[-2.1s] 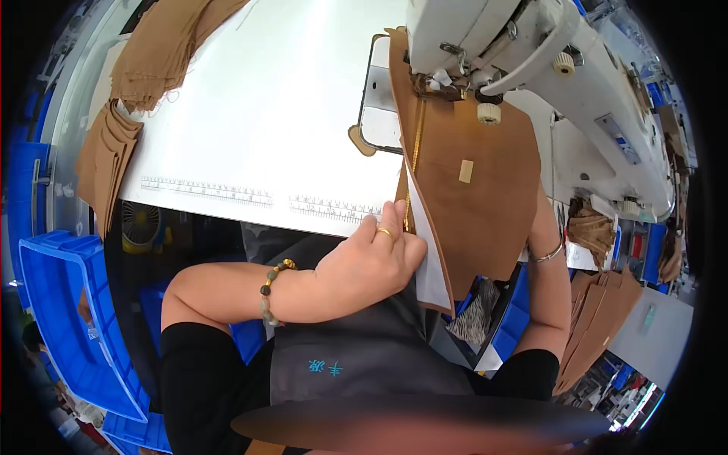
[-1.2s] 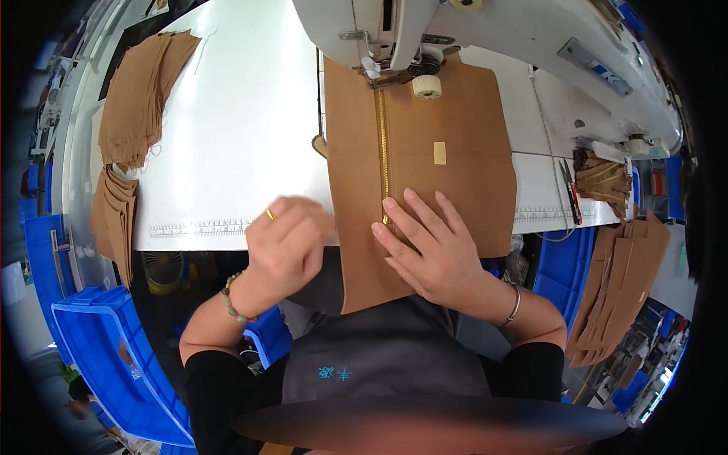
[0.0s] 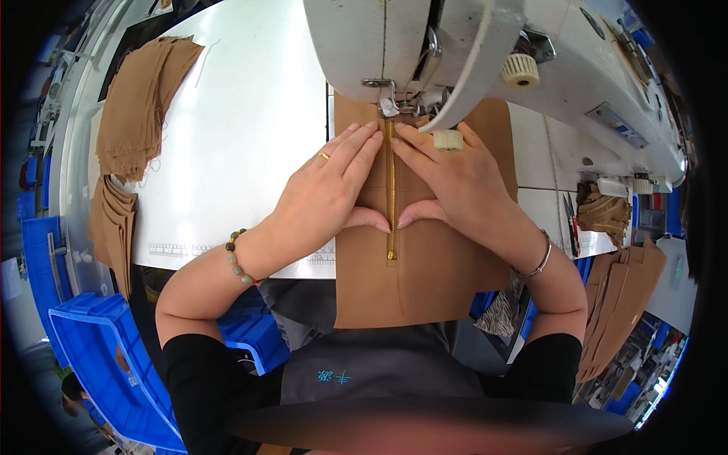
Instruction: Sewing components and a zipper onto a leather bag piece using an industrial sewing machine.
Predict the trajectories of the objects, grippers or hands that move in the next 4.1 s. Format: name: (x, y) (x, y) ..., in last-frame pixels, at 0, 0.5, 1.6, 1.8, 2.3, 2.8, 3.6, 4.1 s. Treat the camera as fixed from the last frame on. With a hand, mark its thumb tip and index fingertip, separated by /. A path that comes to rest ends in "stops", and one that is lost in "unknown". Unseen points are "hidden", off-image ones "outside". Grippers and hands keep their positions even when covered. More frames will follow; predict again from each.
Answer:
brown leather bag panel with zipper and gold plate: (421, 202) (422, 202) (422, 195) (422, 199) (423, 190) (421, 162) (422, 160) (422, 154)
left hand: (379, 224)/(378, 134) (383, 222)/(384, 137) (383, 222)/(378, 146) (382, 248)/(382, 178) (381, 241)/(389, 168) (386, 197)/(379, 125) (380, 218)/(380, 159) (382, 216)/(383, 160)
right hand: (404, 221)/(399, 147) (411, 220)/(403, 147) (407, 210)/(396, 143) (406, 228)/(398, 175) (409, 235)/(402, 185) (403, 197)/(396, 145) (404, 209)/(403, 166) (406, 209)/(405, 167)

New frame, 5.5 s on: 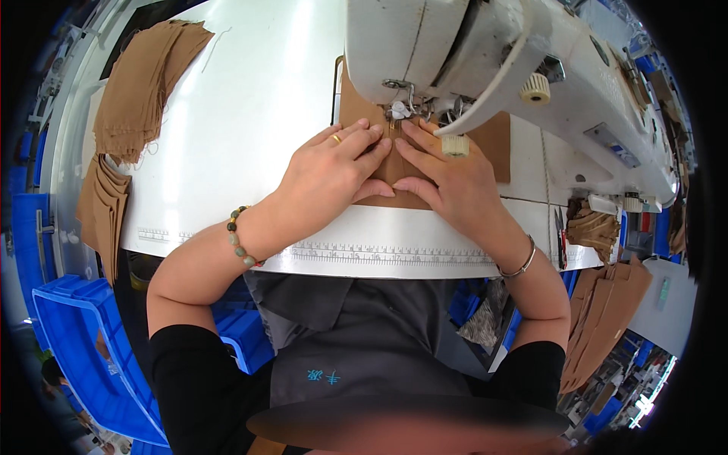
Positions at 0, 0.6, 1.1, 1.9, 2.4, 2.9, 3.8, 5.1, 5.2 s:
brown leather bag panel with zipper and gold plate: (423, 131) (416, 132) (417, 131) (420, 140) (439, 175) stops
left hand: (384, 190)/(388, 141) (385, 178)/(384, 128) (386, 176)/(384, 126) (382, 168)/(378, 127) (383, 191)/(383, 135) (389, 192)/(386, 135) (386, 195)/(382, 139) (369, 188)/(369, 137) (367, 186)/(373, 134)
right hand: (398, 188)/(401, 145) (398, 174)/(406, 138) (398, 173)/(405, 133) (424, 148)/(430, 122) (419, 213)/(426, 194) (685, 181)/(678, 175) (672, 200)/(668, 193) unknown

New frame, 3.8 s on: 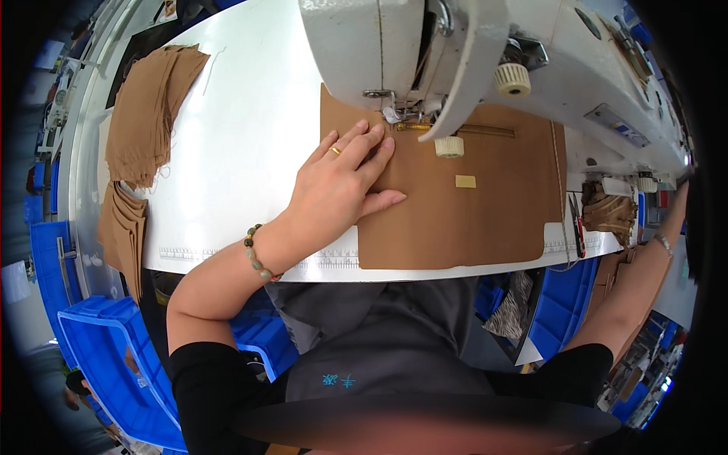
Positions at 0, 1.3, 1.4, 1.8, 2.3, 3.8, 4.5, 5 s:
brown leather bag panel with zipper and gold plate: (448, 173) (450, 168) (452, 168) (456, 172) (449, 171) (450, 160) (450, 160) (453, 149)
left hand: (396, 197)/(387, 142) (379, 192)/(373, 141) (377, 190)/(377, 137) (392, 195)/(381, 141) (398, 191)/(388, 135) (397, 180)/(392, 123) (398, 179)/(389, 125) (401, 176)/(398, 122)

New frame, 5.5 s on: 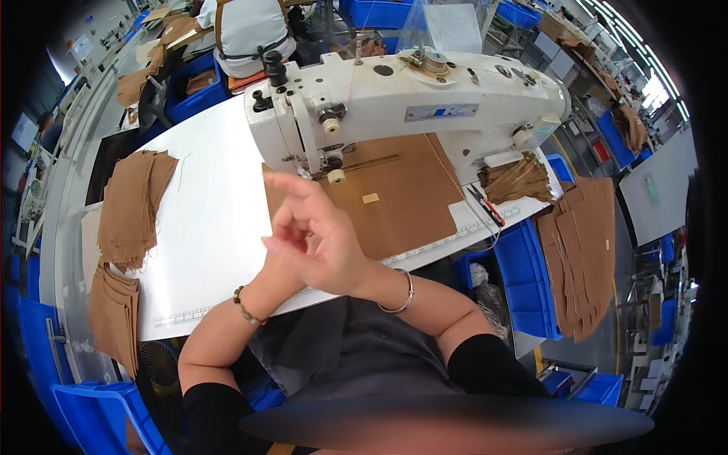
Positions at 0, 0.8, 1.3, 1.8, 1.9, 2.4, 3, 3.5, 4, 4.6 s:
brown leather bag panel with zipper and gold plate: (364, 191) (363, 201) (384, 288) (376, 286) (377, 287) (382, 289) (366, 290) (461, 262) (588, 241) (591, 239)
red-handled thread snips: (486, 205) (486, 205) (511, 203) (340, 240) (336, 236) (389, 184) (495, 209) stops
left hand: (339, 257)/(335, 214) (312, 254)/(319, 236) (338, 343)/(345, 327) (343, 335)/(347, 322) (343, 336)/(347, 323) (343, 337)/(347, 324) (320, 341)/(325, 326) (327, 355)/(304, 313) (300, 301)/(285, 270) (307, 302)/(289, 270)
right hand: (265, 241)/(269, 195) (425, 205)/(423, 196) (514, 200)/(512, 186) (357, 241)/(351, 229) (352, 238)/(347, 227) (396, 192)/(393, 182) (447, 204)/(445, 196) (494, 238)/(501, 233) (594, 238)/(608, 230) (536, 195)/(532, 184)

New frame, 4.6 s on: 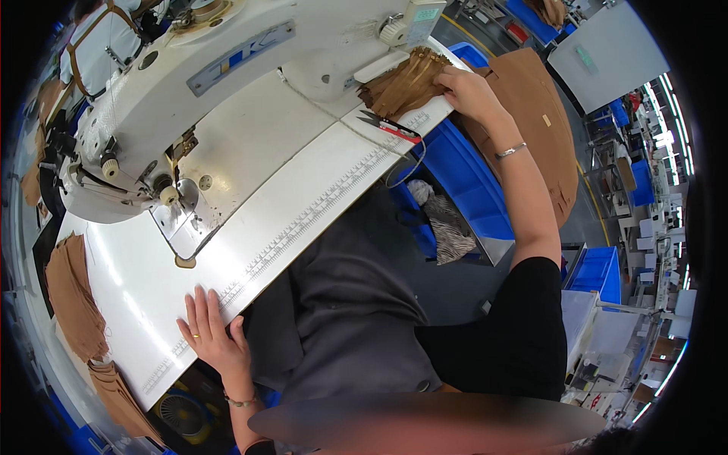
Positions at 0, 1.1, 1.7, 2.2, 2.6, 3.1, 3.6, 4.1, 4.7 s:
brown zipper with gold teeth: (438, 77) (285, 220) (257, 246) (259, 244) (259, 243) (259, 244) (270, 257) (197, 217) (227, 206)
rectangular brown lining fabric piece: hidden hidden hidden hidden (72, 291) (72, 280) (226, 272) (240, 258) (248, 247)
left hand: (237, 314)/(209, 290) (188, 214)/(172, 204) (182, 222)/(181, 201) (156, 213)/(147, 197) (82, 298)/(73, 295) (76, 303)/(73, 292) (217, 302)/(202, 286) (223, 284)/(209, 287) (227, 279)/(213, 283)
right hand: (446, 92)/(438, 82) (275, 207)/(257, 208) (253, 225)/(231, 225) (251, 218)/(224, 221) (250, 216)/(223, 221) (251, 214)/(224, 219) (248, 228)/(228, 234) (205, 192)/(202, 192) (215, 174)/(208, 172)

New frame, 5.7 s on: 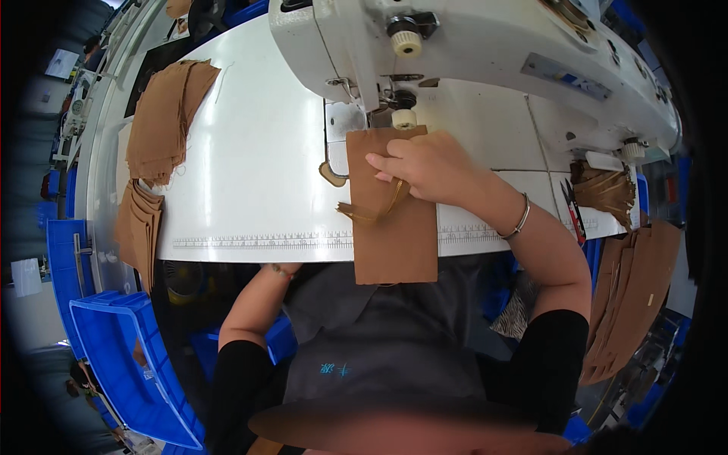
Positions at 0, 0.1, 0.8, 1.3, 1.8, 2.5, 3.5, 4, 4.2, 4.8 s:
brown zipper with gold teeth: (389, 202) (386, 198) (383, 205) (383, 206) (383, 211) (374, 184) (367, 206) (361, 213) stops
rectangular brown lining fabric piece: (392, 207) (390, 205) (391, 208) (391, 211) (391, 212) (386, 216) (383, 223) (375, 223) stops
left hand: (342, 238)/(342, 223) (341, 223)/(341, 208) (328, 199)/(331, 182) (323, 192)/(324, 174) (325, 271)/(328, 250) (323, 155)/(340, 121) (344, 135)/(342, 110) (352, 126)/(352, 119) (349, 112)/(344, 113) (345, 114)/(339, 109)
right hand: (387, 177)/(373, 161) (386, 173)/(370, 161) (378, 180)/(365, 167) (378, 182)/(367, 169) (380, 184)/(370, 171) (396, 142)/(384, 127) (374, 172)/(388, 159) (381, 173)/(369, 154) stops

